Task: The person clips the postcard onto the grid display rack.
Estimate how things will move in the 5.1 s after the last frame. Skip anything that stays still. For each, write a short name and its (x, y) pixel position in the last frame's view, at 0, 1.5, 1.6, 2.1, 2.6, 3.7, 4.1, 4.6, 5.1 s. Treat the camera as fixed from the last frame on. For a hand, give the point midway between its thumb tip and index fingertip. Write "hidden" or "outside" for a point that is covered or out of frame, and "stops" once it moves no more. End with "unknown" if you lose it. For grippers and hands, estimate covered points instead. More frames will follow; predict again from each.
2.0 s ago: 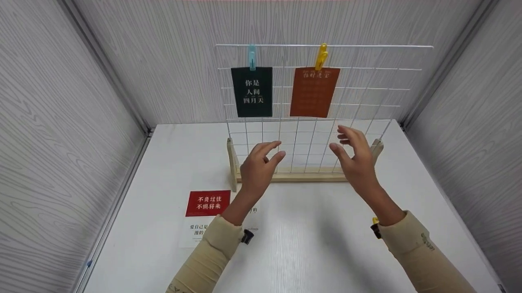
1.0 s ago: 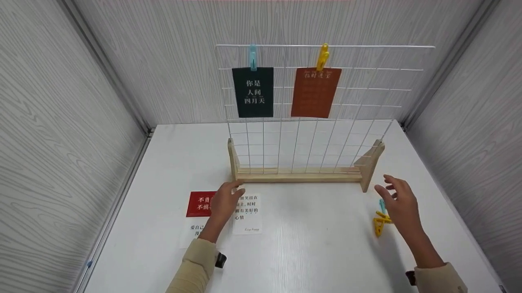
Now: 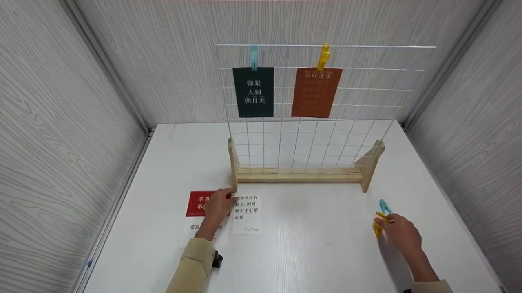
white postcard with four lines of text: (247, 214) (251, 217) (254, 217) (259, 219) (258, 219) (259, 217) (262, 218) (266, 219) (276, 215)
yellow clothespin: (377, 229) hidden hidden hidden (370, 230) (360, 222) (356, 217) (358, 215) (360, 213)
left hand: (233, 189) (245, 197) (245, 198) (245, 199) (244, 199) (245, 198) (243, 195) (249, 197) (257, 193)
right hand: (378, 215) (377, 218) (376, 219) (369, 213) (365, 212) (358, 210) (357, 209) (356, 204) (357, 202)

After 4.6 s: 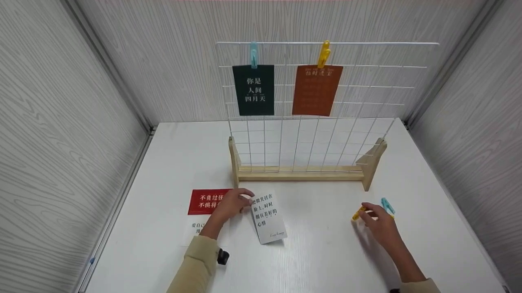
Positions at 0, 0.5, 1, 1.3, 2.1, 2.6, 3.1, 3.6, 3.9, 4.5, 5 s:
white postcard with four lines of text: (268, 217) (277, 214) (281, 214) (286, 212) (300, 203) (313, 191) (325, 175) (336, 160) (344, 151) (355, 133) (363, 121)
yellow clothespin: (359, 213) (361, 211) (361, 209) (361, 207) (363, 193) (366, 178) (367, 165) (370, 150) (374, 142) (382, 123) (392, 103)
left hand: (250, 195) (258, 192) (265, 191) (269, 189) (284, 179) (298, 166) (309, 151) (321, 136) (328, 127) (339, 110) (350, 97)
right hand: (357, 202) (359, 200) (360, 197) (359, 197) (362, 184) (365, 169) (367, 158) (371, 141) (373, 135) (382, 116) (395, 97)

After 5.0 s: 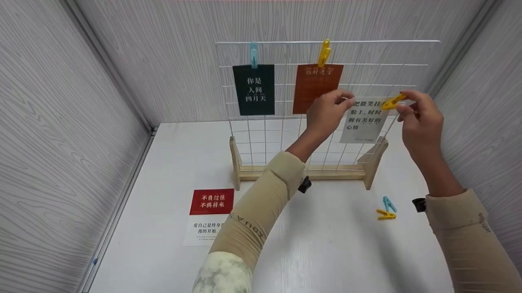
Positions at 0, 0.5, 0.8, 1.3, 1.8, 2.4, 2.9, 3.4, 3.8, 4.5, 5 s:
white postcard with four lines of text: (365, 120) (372, 110) (374, 103) (375, 94) stops
yellow clothespin: (393, 102) (399, 83) (401, 74) (401, 61) (397, 58) (395, 56) stops
left hand: (351, 95) (356, 85) (358, 78) (364, 66) stops
right hand: (396, 95) (403, 75) (406, 65) (406, 51) (401, 47) (397, 45) (397, 45) (397, 44) (396, 42) (394, 42) (398, 46)

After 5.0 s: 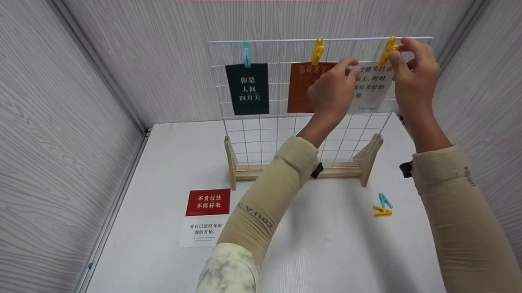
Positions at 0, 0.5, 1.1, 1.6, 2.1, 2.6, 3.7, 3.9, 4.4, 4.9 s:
left hand: (355, 61) (347, 81) (315, 121) (278, 154) (236, 178) (202, 185) (189, 186) (191, 187) (192, 187) (188, 185)
right hand: (391, 43) (388, 72) (372, 120) (355, 160) (362, 185) (367, 194) (368, 203) (368, 205) (369, 208) (371, 210)

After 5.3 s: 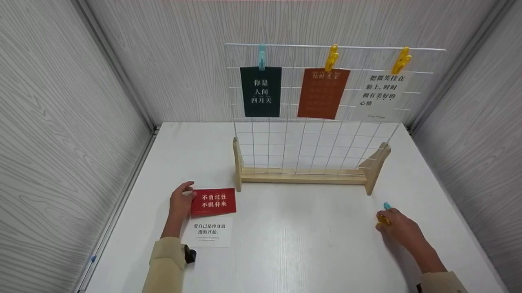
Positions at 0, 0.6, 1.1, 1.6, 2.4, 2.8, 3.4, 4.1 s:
red postcard with white text: (214, 202) (214, 201) (215, 202) (218, 204) (235, 205) (245, 202) (258, 196) (270, 182)
yellow clothespin: (383, 221) (383, 221) (383, 220) (378, 216) (353, 208) (342, 206) (328, 203) (312, 192)
left hand: (191, 183) (190, 186) (189, 185) (193, 187) (210, 188) (221, 187) (236, 180) (246, 169)
right hand: (372, 217) (372, 219) (373, 218) (366, 212) (345, 203) (335, 202) (322, 199) (307, 185)

